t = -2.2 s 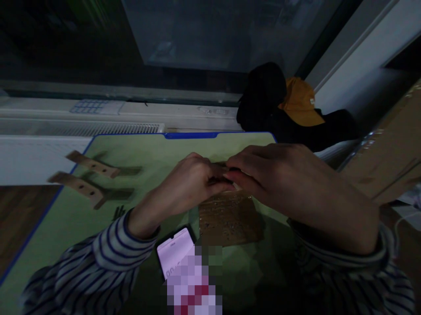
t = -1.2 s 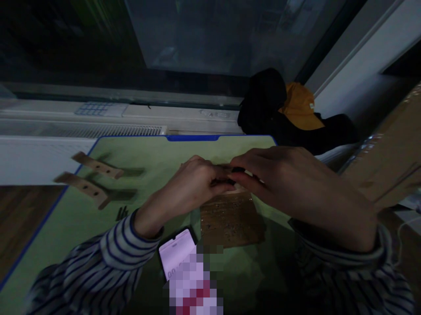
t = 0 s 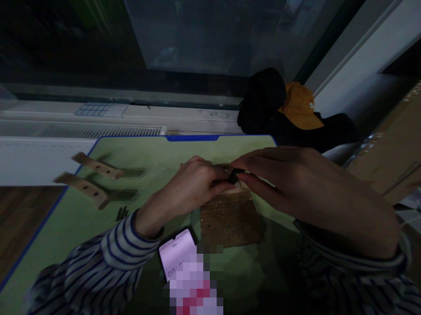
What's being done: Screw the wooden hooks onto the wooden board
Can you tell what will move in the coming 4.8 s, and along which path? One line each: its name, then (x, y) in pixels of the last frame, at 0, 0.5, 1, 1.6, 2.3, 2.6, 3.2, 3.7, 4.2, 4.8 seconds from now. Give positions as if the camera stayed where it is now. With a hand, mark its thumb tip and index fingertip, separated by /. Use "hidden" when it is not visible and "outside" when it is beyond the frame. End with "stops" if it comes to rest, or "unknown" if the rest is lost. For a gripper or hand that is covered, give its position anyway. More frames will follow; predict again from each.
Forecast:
left hand: (232, 185)/(234, 185) (232, 186)/(230, 186) (231, 186)/(230, 185) (234, 185)/(234, 183) (232, 184)/(234, 185) (233, 180)/(227, 185) (231, 182)/(224, 189) (227, 181)/(229, 188) (229, 182)/(226, 189) (232, 183)/(231, 192)
right hand: (246, 179)/(236, 173) (244, 181)/(234, 175) (243, 183)/(234, 181) (236, 176)/(237, 174) (246, 182)/(241, 181) (241, 181)/(230, 174) (244, 181)/(236, 178) (244, 183)/(237, 183) (242, 178)/(235, 176) (248, 177)/(239, 181)

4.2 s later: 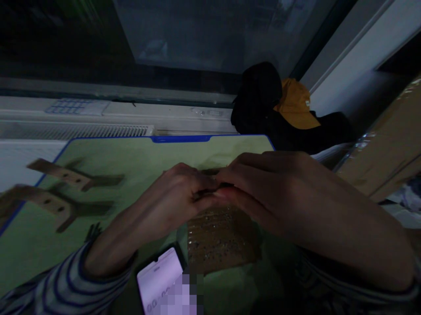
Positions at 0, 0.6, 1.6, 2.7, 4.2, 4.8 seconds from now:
left hand: (219, 194)/(217, 201) (223, 195)/(222, 204) (223, 195)/(224, 203) (228, 198)/(222, 199) (231, 196)/(228, 194) (225, 194)/(230, 193)
right hand: (234, 193)/(226, 189) (241, 192)/(230, 196) (239, 194)/(228, 193) (234, 193)/(233, 194) (239, 190)/(224, 190) (234, 185)/(229, 185)

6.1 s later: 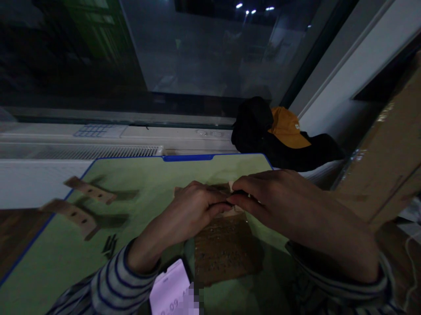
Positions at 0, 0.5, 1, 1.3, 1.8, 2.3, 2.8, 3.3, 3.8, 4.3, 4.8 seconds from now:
small black screwdriver: (236, 194) (230, 196) (229, 194) (228, 194) (226, 197) (227, 195) (228, 197) (231, 198) (231, 195) (223, 199) (227, 196)
left hand: (227, 207)/(236, 206) (228, 208)/(231, 206) (223, 208)/(230, 205) (226, 207)/(230, 206) (223, 206)/(230, 207) (225, 208)/(226, 208) (226, 210)/(223, 208) (227, 211)/(226, 208) (227, 210)/(230, 205) (222, 206)/(226, 207) (225, 208)/(226, 206)
right hand: (235, 198)/(240, 201) (235, 203)/(226, 194) (229, 200)/(230, 195) (231, 199)/(226, 192) (238, 199)/(229, 198) (233, 201)/(226, 196) outside outside/(180, 314) (253, 202)/(236, 176) (232, 203)/(216, 194) (231, 202)/(222, 192)

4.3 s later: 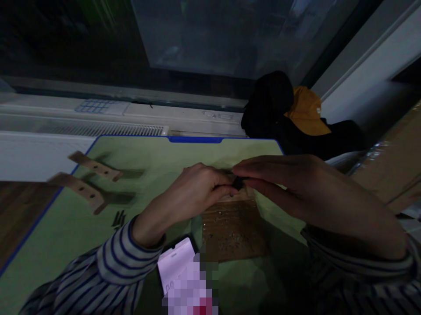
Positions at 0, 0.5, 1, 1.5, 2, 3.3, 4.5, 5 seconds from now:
right hand: (251, 187)/(233, 177) (250, 186)/(239, 175) (247, 188)/(240, 183) (254, 193)/(241, 190) (250, 186)/(245, 181) (250, 192)/(242, 188) (247, 193)/(242, 185) (254, 196)/(226, 177)

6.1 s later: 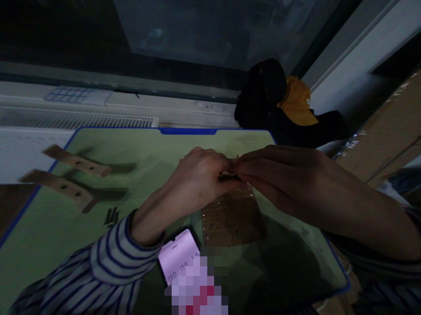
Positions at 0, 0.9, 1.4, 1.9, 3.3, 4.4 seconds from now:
small black screwdriver: (230, 176) (240, 175) (247, 173) (239, 175) (245, 168) (239, 169)
left hand: (243, 182)/(233, 179) (243, 183)/(241, 179) (242, 184)/(243, 179) (237, 182)/(244, 183) (241, 180)/(239, 179) (237, 179)/(240, 178)
right hand: (253, 182)/(239, 175) (265, 181)/(246, 175) (253, 179)/(247, 169) (260, 182)/(245, 174) (255, 176)/(241, 167) (258, 172)/(242, 169)

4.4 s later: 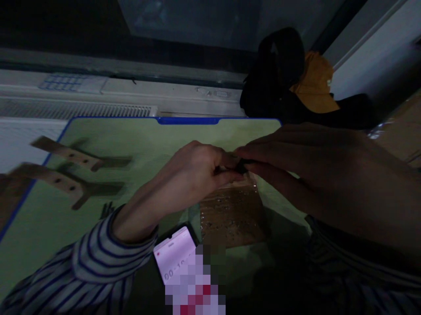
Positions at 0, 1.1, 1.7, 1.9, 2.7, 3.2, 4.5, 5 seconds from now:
small black screwdriver: (241, 165) (238, 175) (245, 170) (243, 167) (241, 169) (248, 163) (237, 175) hidden
left hand: (240, 176)/(243, 174) (240, 178)/(244, 180) (240, 180)/(246, 177) (238, 178)/(244, 178) (242, 178)/(244, 182) (242, 177)/(238, 177) (239, 179)/(246, 181) (240, 179)/(248, 186)
right hand: (266, 170)/(245, 165) (256, 179)/(244, 173) (264, 182)/(244, 170) (262, 179)/(247, 170) (264, 179)/(255, 181) (261, 180)/(241, 158) unknown

